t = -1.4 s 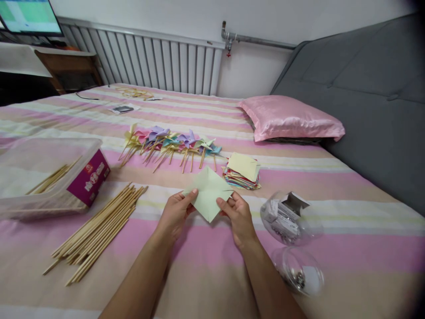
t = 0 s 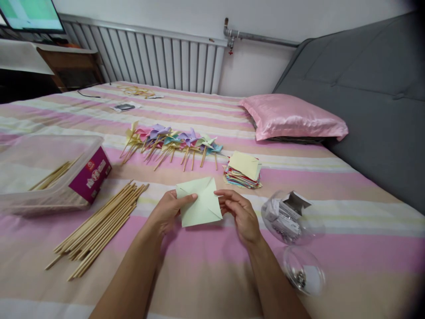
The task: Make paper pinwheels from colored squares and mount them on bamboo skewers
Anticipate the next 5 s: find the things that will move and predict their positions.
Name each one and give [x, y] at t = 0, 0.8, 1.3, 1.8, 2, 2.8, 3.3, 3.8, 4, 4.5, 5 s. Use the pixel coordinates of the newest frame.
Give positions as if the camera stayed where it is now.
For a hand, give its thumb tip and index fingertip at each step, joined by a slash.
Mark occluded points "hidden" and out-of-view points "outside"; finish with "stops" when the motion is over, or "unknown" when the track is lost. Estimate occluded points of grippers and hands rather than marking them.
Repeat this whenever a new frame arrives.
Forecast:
light green paper square (pinwheel): [199, 201] [198, 205] [202, 205] [203, 206] [204, 206] [204, 207] [205, 207] [206, 201] [210, 202] [213, 205] [211, 208]
left hand: [200, 195]/[201, 193] [201, 200]/[199, 201] [207, 203]/[203, 204] [208, 203]/[205, 206] [209, 203]/[206, 207] [210, 210]/[208, 207] [212, 213]/[207, 208] [209, 198]/[208, 194] [213, 200]/[212, 195] [214, 199]/[214, 200] [214, 206]/[214, 199]
right hand: [225, 200]/[215, 193] [210, 213]/[203, 214] [210, 211]/[207, 217] [210, 210]/[211, 218] [210, 210]/[211, 219] [210, 210]/[211, 218] [209, 209]/[211, 218] [213, 204]/[217, 192] [217, 200]/[216, 196] [218, 201]/[217, 193] [215, 204]/[215, 195]

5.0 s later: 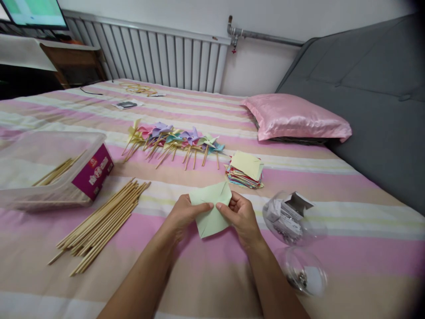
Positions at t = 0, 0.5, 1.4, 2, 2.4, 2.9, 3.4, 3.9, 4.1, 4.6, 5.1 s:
right hand: [217, 203]/[217, 194] [220, 199]/[218, 191] [225, 196]/[225, 186] [219, 202]/[218, 205] [219, 203]/[218, 206] [219, 204]/[217, 207] [219, 204]/[217, 207] [220, 201]/[226, 183] [220, 200]/[225, 186] [221, 199]/[227, 184] [223, 197]/[221, 198]

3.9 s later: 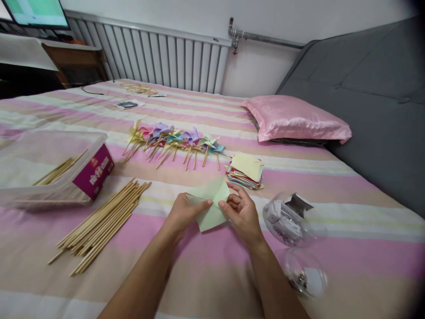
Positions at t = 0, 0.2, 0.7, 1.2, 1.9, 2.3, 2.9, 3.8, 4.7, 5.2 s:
light green paper square (pinwheel): [212, 204] [213, 204] [213, 204] [211, 204] [211, 205] [211, 206] [213, 202] [215, 208] [209, 201] [200, 194]
left hand: [217, 202]/[214, 198] [217, 203]/[215, 199] [216, 202]/[215, 199] [214, 200]/[213, 204] [215, 201]/[214, 205] [218, 206]/[215, 202] [216, 200]/[215, 196] [217, 208]/[212, 207] [210, 200]/[206, 201] [198, 191]/[197, 191]
right hand: [221, 201]/[227, 183] [221, 201]/[225, 187] [221, 200]/[227, 184] [223, 198]/[222, 198] [219, 201]/[218, 205] [218, 203]/[218, 206] [220, 202]/[219, 204] [219, 206]/[217, 208] [221, 201]/[223, 191] [219, 206]/[214, 201]

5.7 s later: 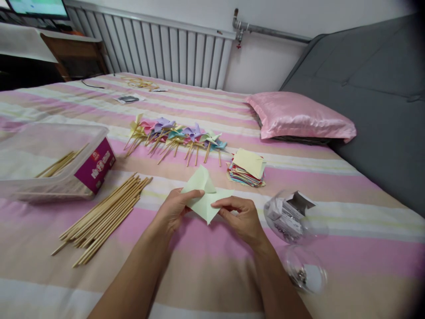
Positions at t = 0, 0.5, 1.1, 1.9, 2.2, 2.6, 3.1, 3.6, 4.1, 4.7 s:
light green paper square (pinwheel): [205, 194] [206, 194] [209, 192] [213, 193] [213, 193] [211, 191] [217, 194] [221, 203] [218, 211] [215, 207]
left hand: [205, 192]/[203, 192] [208, 193]/[204, 194] [211, 193]/[207, 196] [218, 194]/[213, 197] [218, 194]/[213, 197] [213, 192]/[209, 193] [220, 194]/[216, 196] [220, 199]/[220, 201] [220, 209]/[220, 205] [218, 202]/[216, 200]
right hand: [218, 208]/[212, 205] [214, 207]/[212, 206] [217, 197]/[217, 201] [219, 195]/[221, 202] [218, 195]/[221, 202] [217, 197]/[231, 186] [221, 194]/[220, 193] [226, 197]/[224, 199] [218, 206]/[218, 207] [218, 200]/[216, 199]

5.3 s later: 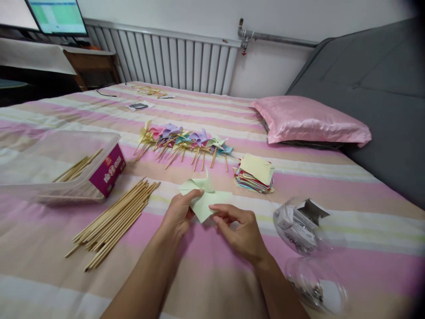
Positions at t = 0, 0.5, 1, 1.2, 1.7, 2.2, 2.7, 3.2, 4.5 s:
light green paper square (pinwheel): [205, 195] [209, 196] [216, 196] [218, 198] [221, 198] [220, 196] [221, 197] [231, 202] [217, 204]
left hand: [206, 191]/[203, 189] [213, 194]/[210, 195] [220, 196]/[218, 196] [222, 197]/[219, 198] [226, 200]/[223, 201] [224, 199]/[221, 201] [222, 195]/[221, 196] [233, 203]/[231, 203] [219, 201]/[217, 205]
right hand: [217, 218]/[210, 208] [217, 211]/[214, 209] [225, 204]/[222, 208] [226, 203]/[224, 208] [226, 202]/[226, 207] [224, 203]/[224, 207] [226, 203]/[234, 193] [233, 201]/[233, 203] [230, 205]/[235, 193]

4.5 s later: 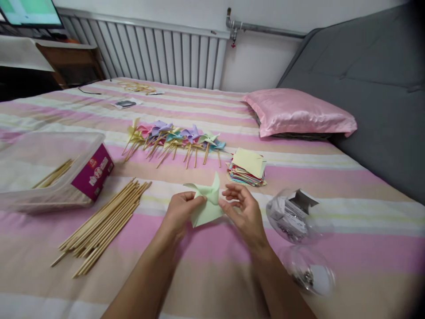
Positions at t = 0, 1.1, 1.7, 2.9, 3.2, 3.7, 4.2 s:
light green paper square (pinwheel): [208, 201] [204, 194] [210, 194] [215, 193] [214, 193] [210, 195] [211, 195]
right hand: [221, 202]/[226, 189] [211, 204]/[209, 206] [217, 201]/[217, 205] [220, 198]/[218, 203] [218, 199]/[216, 204] [220, 201]/[220, 200] [219, 201]/[217, 199]

